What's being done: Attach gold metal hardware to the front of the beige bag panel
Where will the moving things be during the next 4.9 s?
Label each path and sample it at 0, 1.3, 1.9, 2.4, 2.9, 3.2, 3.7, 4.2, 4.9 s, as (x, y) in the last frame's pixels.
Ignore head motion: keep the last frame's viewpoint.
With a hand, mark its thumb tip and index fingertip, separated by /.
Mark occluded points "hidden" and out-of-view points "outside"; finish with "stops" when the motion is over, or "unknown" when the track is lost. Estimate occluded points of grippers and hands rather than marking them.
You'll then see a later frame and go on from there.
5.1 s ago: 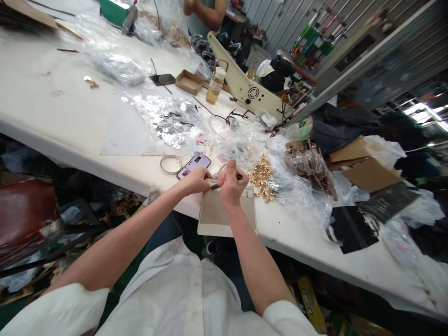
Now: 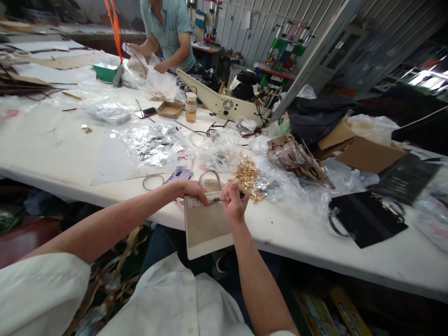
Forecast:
black metal hand tool: (229, 197) (225, 194) (226, 190) (227, 190) (223, 195) (225, 186) (220, 196) (220, 197) (217, 196)
right hand: (233, 183)/(230, 200) (224, 180)/(227, 198) (224, 165)/(229, 184) (223, 163)/(229, 182) (226, 174)/(230, 194) (228, 161)/(232, 183) (221, 176)/(226, 195) (222, 172)/(227, 193) (219, 175)/(224, 196)

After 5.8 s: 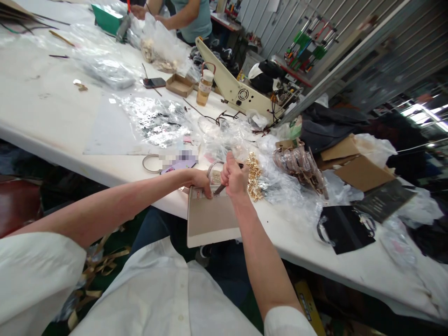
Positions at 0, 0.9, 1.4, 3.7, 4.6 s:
beige bag panel with handle: (213, 214) (213, 214) (214, 215) (228, 214) (197, 87)
black metal hand tool: (229, 179) (231, 194) (241, 191) (278, 222) (278, 222)
left hand: (211, 201)/(214, 194) (212, 200)/(213, 193) (214, 201)/(214, 195) (204, 193)/(199, 187) (138, 178)/(152, 178)
right hand: (229, 150)/(232, 173) (234, 178)/(231, 197) (253, 169)/(247, 192) (268, 216)/(250, 213) (243, 101)/(226, 119)

